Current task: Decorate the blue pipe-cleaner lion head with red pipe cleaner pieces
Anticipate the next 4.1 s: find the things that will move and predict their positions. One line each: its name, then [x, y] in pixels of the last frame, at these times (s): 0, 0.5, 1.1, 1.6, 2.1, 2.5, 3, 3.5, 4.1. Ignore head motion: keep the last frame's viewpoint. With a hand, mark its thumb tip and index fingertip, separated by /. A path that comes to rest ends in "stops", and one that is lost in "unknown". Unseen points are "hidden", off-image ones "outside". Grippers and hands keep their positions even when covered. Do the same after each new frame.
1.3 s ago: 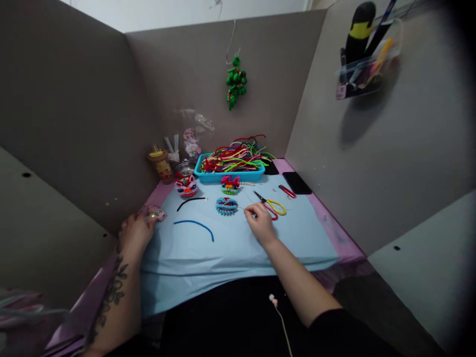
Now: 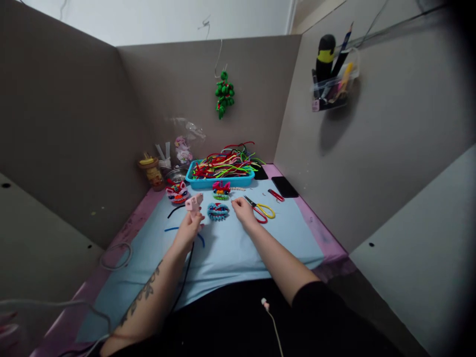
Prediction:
pink hot glue gun: [194, 205] [193, 206] [196, 208] [197, 207] [198, 208] [212, 217] [217, 221] stops
blue pipe-cleaner lion head: [218, 211] [215, 213] [213, 212] [215, 203] [223, 199] stops
left hand: [204, 212]/[202, 209] [201, 205]/[202, 206] [200, 206]/[206, 206] [194, 207]/[203, 201] [207, 218]/[206, 210] [215, 229]/[215, 223] [215, 232]/[215, 226] stops

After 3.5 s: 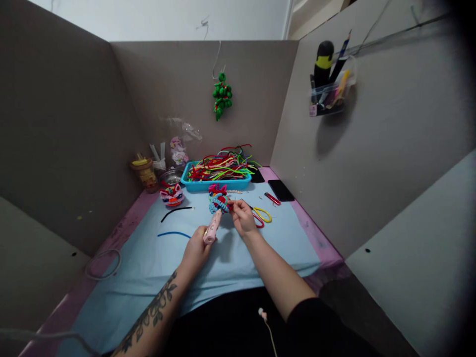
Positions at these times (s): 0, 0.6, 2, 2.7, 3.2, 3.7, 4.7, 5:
pink hot glue gun: [213, 227] [211, 226] [211, 226] [212, 227] [207, 225] [136, 218] [127, 230] [127, 230]
blue pipe-cleaner lion head: [219, 204] [219, 204] [219, 204] [218, 204] [218, 205] [218, 205] [216, 207] [210, 204]
left hand: [213, 237]/[212, 234] [211, 236]/[210, 233] [212, 236]/[210, 237] [213, 237]/[213, 234] [209, 235]/[208, 229] [138, 226]/[132, 223] [213, 209]/[214, 206] [213, 210]/[211, 205]

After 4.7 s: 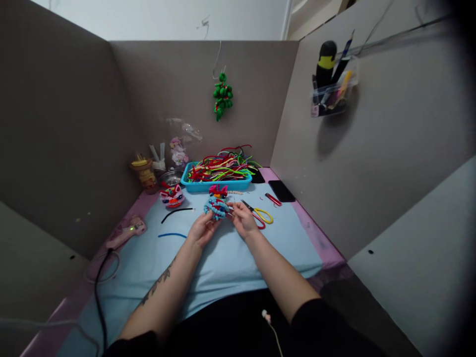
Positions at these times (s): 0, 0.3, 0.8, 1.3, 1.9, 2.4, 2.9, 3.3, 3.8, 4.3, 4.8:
left hand: [214, 211]/[216, 207] [215, 212]/[212, 206] [210, 210]/[212, 209] [211, 211]/[213, 209] [211, 212]/[212, 209] [210, 212]/[211, 210] [210, 212]/[211, 208] [209, 212]/[210, 209] [207, 212]/[208, 208] stops
right hand: [233, 207]/[236, 208] [232, 207]/[235, 208] [228, 213]/[228, 214] [228, 212]/[229, 214] [228, 212]/[229, 215] [228, 214]/[227, 215] [227, 215]/[221, 211] [227, 216]/[220, 211] [227, 216]/[219, 210] [227, 217]/[218, 209] [227, 218]/[219, 206]

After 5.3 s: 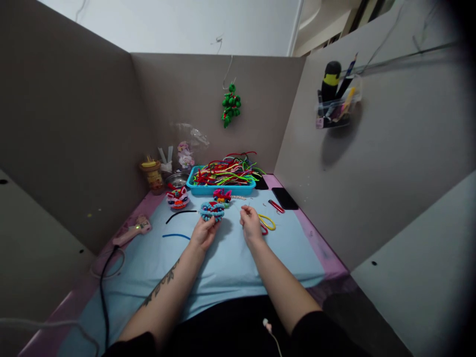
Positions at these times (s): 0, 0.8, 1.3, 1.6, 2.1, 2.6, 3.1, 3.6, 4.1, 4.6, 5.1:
blue pipe-cleaner lion head: [212, 210] [217, 212] [218, 211] [222, 216] [224, 223] stops
short strand of pearl beads: [239, 197] [239, 197] [239, 197] [239, 197] [239, 197] [239, 197] [239, 197] [239, 197] [239, 197] [242, 196] [223, 229]
left hand: [217, 216]/[211, 207] [219, 218]/[216, 209] [220, 218]/[217, 211] [222, 220]/[221, 217] [213, 220]/[212, 208] [217, 226]/[217, 211] [214, 226]/[214, 212] [206, 213]/[207, 210] [207, 214]/[208, 211] [205, 213]/[207, 211] [214, 232]/[216, 222]

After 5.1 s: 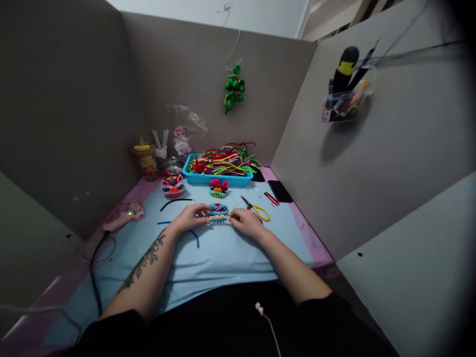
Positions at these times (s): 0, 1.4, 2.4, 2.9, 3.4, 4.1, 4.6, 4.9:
short strand of pearl beads: [219, 218] [222, 210] [246, 196] stops
left hand: [210, 221]/[211, 211] [211, 210]/[211, 208] [208, 213]/[215, 206] unknown
right hand: [231, 219]/[231, 220] [238, 206]/[235, 205] [231, 170]/[226, 170] [229, 161]/[230, 165] [235, 164]/[234, 166] [243, 168]/[242, 170] [250, 144]/[250, 147] [244, 135]/[245, 137]

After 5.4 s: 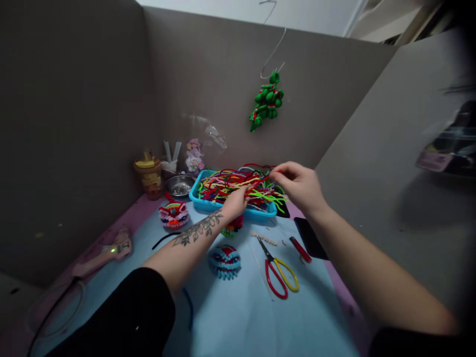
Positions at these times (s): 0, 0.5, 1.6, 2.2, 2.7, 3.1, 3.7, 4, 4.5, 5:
long red pipe cleaner: [259, 181] [321, 171] [204, 260] [198, 251] [202, 258] outside [164, 340] [186, 321] [208, 297] [193, 306]
left hand: [248, 197]/[249, 187] [243, 204]/[241, 193] [214, 273]/[210, 268] [212, 262]/[208, 264] [208, 263]/[204, 270] outside [140, 311]/[154, 306] [180, 312]/[187, 283] [204, 294]/[209, 275] [224, 313]/[231, 290]
right hand: [273, 173]/[272, 175] [380, 179]/[382, 183] [240, 276]/[236, 275] [240, 266]/[240, 268] [242, 272]/[243, 277] outside [254, 347]/outside outside/[246, 338] [235, 336]/[235, 331] [245, 328]/[246, 338]

